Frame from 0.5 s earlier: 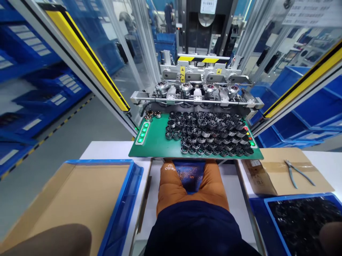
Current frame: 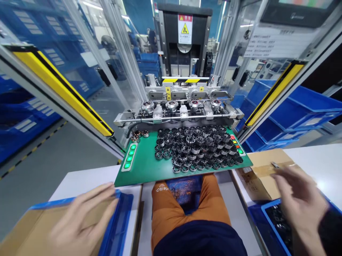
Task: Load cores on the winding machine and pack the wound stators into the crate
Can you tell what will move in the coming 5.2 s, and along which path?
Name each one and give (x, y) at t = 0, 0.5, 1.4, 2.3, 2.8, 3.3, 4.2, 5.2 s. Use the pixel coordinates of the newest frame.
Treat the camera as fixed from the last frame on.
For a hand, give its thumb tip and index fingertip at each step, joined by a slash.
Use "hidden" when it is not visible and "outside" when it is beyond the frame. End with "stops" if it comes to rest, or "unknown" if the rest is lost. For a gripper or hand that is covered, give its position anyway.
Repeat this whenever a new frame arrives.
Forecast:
left hand: (119, 201)/(119, 191) (135, 199)/(136, 196) (146, 215)/(150, 218) unknown
right hand: (267, 180)/(269, 174) (229, 189)/(231, 188) (226, 189)/(228, 187) unknown

